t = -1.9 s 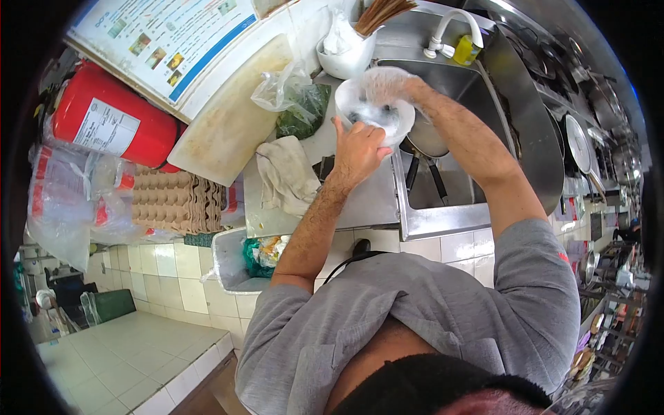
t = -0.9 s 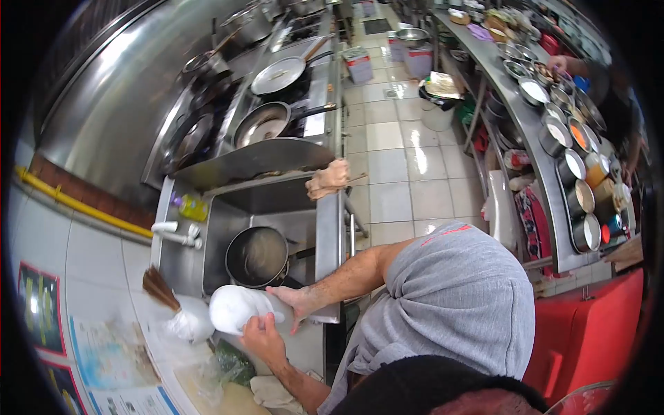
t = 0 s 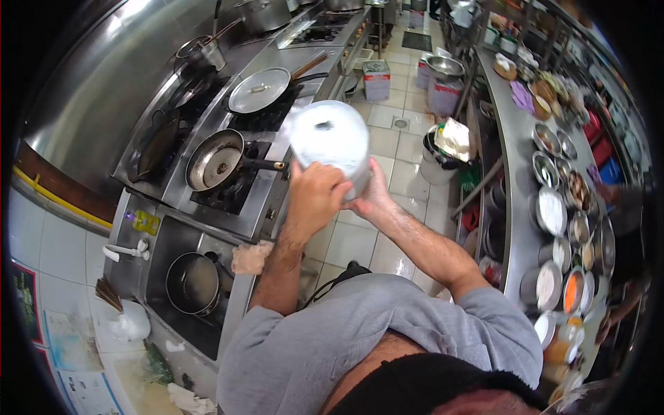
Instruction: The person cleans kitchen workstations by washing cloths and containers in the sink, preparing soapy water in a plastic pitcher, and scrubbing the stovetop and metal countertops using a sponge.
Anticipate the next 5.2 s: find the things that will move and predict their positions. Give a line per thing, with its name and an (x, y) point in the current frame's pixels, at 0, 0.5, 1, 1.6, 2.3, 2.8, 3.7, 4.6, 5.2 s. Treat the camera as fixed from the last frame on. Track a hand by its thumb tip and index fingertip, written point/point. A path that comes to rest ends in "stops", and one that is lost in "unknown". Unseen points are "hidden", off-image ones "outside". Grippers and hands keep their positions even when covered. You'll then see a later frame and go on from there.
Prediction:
translucent plastic pitcher: (331, 148) (389, 76) (367, 48) (320, 48) (316, 39) stops
left hand: (348, 186)/(339, 187) (394, 82)/(389, 81) (386, 44)/(383, 44) (343, 33)/(342, 34) (333, 27)/(330, 28) (321, 26)/(308, 22) (310, 31)/(303, 26) (313, 28)/(308, 26) (312, 34)/(305, 35)
right hand: (371, 157)/(339, 161) (408, 84)/(391, 84) (389, 46)/(374, 53) (337, 39)/(327, 46) (324, 34)/(314, 40) (317, 30)/(303, 29) (314, 20)/(310, 21) (319, 20)/(313, 23) (317, 27)/(312, 24)

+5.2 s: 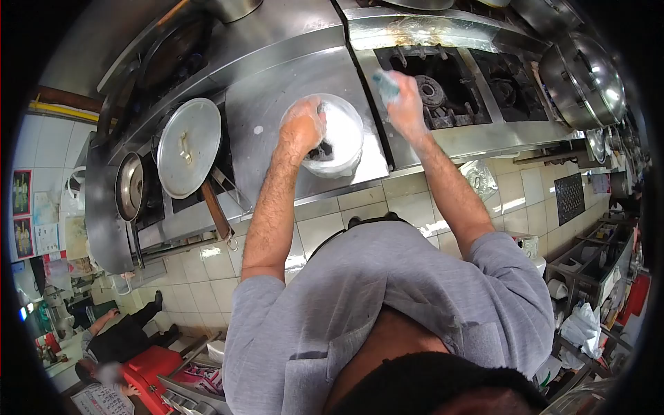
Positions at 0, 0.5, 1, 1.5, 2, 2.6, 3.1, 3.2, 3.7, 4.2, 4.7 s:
green scouring sponge: (386, 87) (359, 54) (392, 94) (413, 110) (364, 47) (387, 125) (483, 135) (483, 137) (466, 52) (546, 130) (522, 134)
dark gray scrubber: (320, 145) (320, 116) (337, 86) (413, 99) hidden hidden hidden hidden hidden hidden hidden
left hand: (325, 119)/(318, 104) (325, 121)/(312, 105) (337, 93)/(334, 81) (399, 132)/(399, 110) (373, 129)/(369, 109) (374, 128)/(373, 113) (431, 159)/(429, 142) (429, 157)/(421, 135) (423, 147)/(408, 125) (423, 147)/(408, 126) (556, 114)/(550, 102)
right hand: (385, 98)/(388, 78) (360, 54)/(361, 56) (393, 94)/(385, 93) (408, 110)/(404, 100) (363, 46)/(361, 42) (397, 132)/(393, 124) (488, 145)/(490, 136) (488, 146)/(489, 135) (467, 55)/(466, 52) (546, 140)/(544, 130) (520, 145)/(523, 134)

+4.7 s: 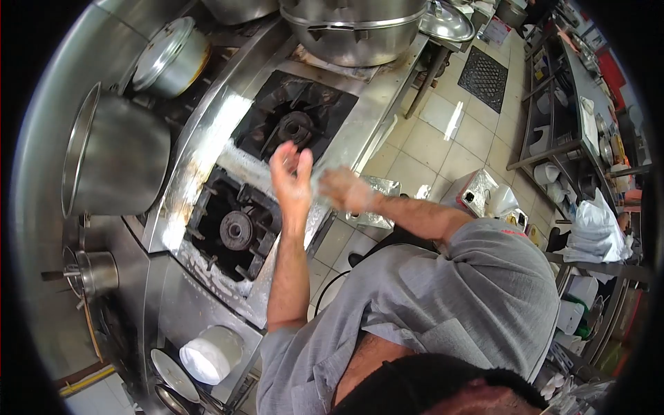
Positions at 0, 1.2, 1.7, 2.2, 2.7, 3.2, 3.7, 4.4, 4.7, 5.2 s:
green scouring sponge: (323, 187) (419, 32) (412, 51) (413, 56) (384, 95) (349, 143) (287, 241) (264, 293) (263, 292) (236, 277)
large steel pot lid: (446, 21) (446, 21) (446, 21) (439, 15) (434, 26) (463, 48) (437, 107) (83, 162) (79, 154) (78, 150)
left hand: (304, 155)/(288, 146) (309, 11)/(320, 19) (319, 15)/(321, 26) (423, 72)/(414, 55) (397, 114)/(388, 94) (364, 163)/(353, 142) (302, 261)/(290, 242) (284, 311)/(264, 295) (282, 311)/(262, 294) (257, 287)/(232, 281)
right hand: (332, 199)/(322, 187) (415, 42)/(415, 36) (412, 62)/(407, 54) (436, 22)/(437, 16) (434, 12)/(435, 15) (470, 37)/(475, 39) (453, 87)/(459, 86) (63, 139)/(64, 132) (65, 128)/(64, 123) (146, 228)/(144, 218)

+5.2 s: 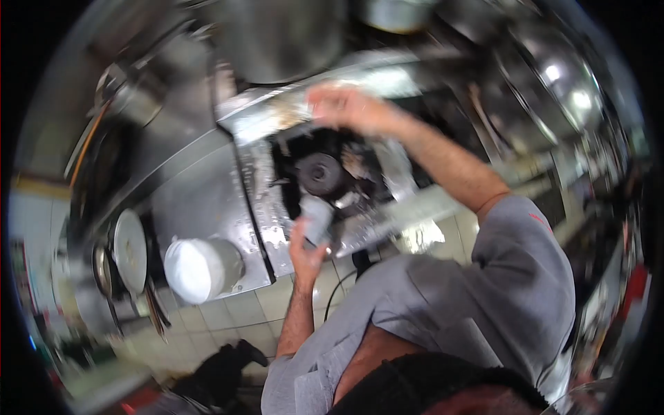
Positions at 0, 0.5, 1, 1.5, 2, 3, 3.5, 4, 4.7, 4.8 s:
green scouring sponge: (315, 219) (459, 179) (546, 159) (519, 173) (481, 183) (434, 183) (433, 182) (430, 185) (372, 142) (389, 162)
left hand: (328, 243)/(311, 219) (421, 203)/(416, 181) (528, 165)/(528, 145) (530, 117)/(525, 113) (522, 150)/(519, 129) (335, 233)/(327, 226) (334, 232)/(322, 221) (322, 240)/(313, 232) (306, 281)/(296, 277) (319, 267)/(307, 259)
right hand: (316, 104)/(308, 91) (454, 194)/(454, 173) (545, 168)/(544, 158) (516, 182)/(519, 167) (489, 193)/(483, 185) (438, 202)/(436, 184) (438, 204)/(435, 183) (435, 204)/(432, 185) (373, 142)/(375, 136) (391, 163)/(392, 156)

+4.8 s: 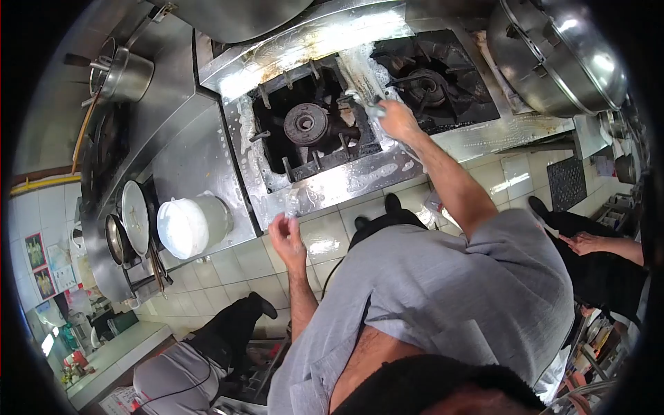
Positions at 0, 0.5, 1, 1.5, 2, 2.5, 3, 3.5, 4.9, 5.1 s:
green scouring sponge: (373, 108) (226, 193) (226, 189) (225, 185) (225, 181) (415, 161) (441, 156) (433, 156) (451, 159) (487, 163)
square metal oil tin: (437, 201) (437, 201) (437, 201) (437, 201) (437, 201) (437, 201) (477, 209) (465, 208) (456, 258) (449, 261)
left hand: (295, 221)/(283, 213) (220, 203)/(207, 193) (162, 255)/(153, 251) (159, 258)/(158, 246) (205, 230)/(186, 221) (405, 189)/(413, 159) (432, 171)/(448, 155) (435, 173)/(430, 145) (448, 171)/(450, 153) (489, 171)/(483, 158)
right hand: (375, 109)/(378, 102) (229, 199)/(222, 177) (174, 243)/(167, 236) (177, 237)/(174, 230) (231, 192)/(224, 178) (416, 192)/(409, 176) (481, 197)/(479, 198) (469, 213)/(471, 210) (454, 236)/(459, 233) (499, 203)/(498, 182)

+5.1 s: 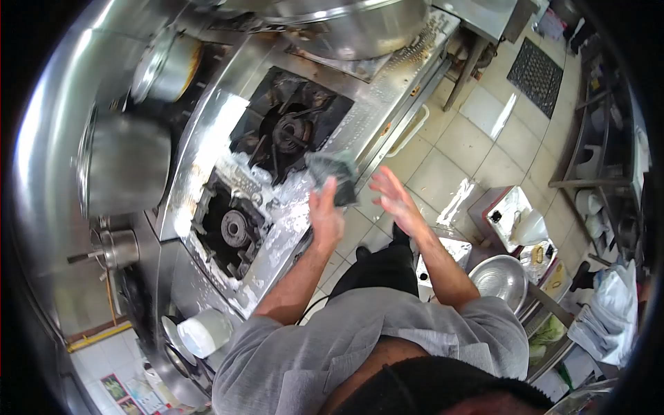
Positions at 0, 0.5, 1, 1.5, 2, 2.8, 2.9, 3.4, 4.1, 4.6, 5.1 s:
green scouring sponge: (333, 176) (367, 97) (277, 56) (238, 40) (241, 61) (273, 56) (274, 43) (258, 66) (321, 155) (424, 46) (288, 228)
left hand: (336, 185)/(331, 174) (246, 257)/(236, 247) (242, 278)/(234, 281) (239, 269)/(231, 276) (238, 267)/(232, 274) (240, 267)/(231, 276) (242, 267)/(233, 276) (240, 266)/(232, 275) (240, 269)/(231, 275) (260, 251)/(248, 258) (254, 263)/(242, 265)
right hand: (385, 199)/(384, 172) (375, 117)/(375, 90) (278, 56)/(279, 55) (239, 53)/(229, 47) (244, 70)/(240, 59) (278, 61)/(281, 58) (272, 50)/(277, 48) (262, 69)/(259, 67) (328, 170)/(317, 157) (419, 55)/(418, 43) (302, 242)/(289, 230)

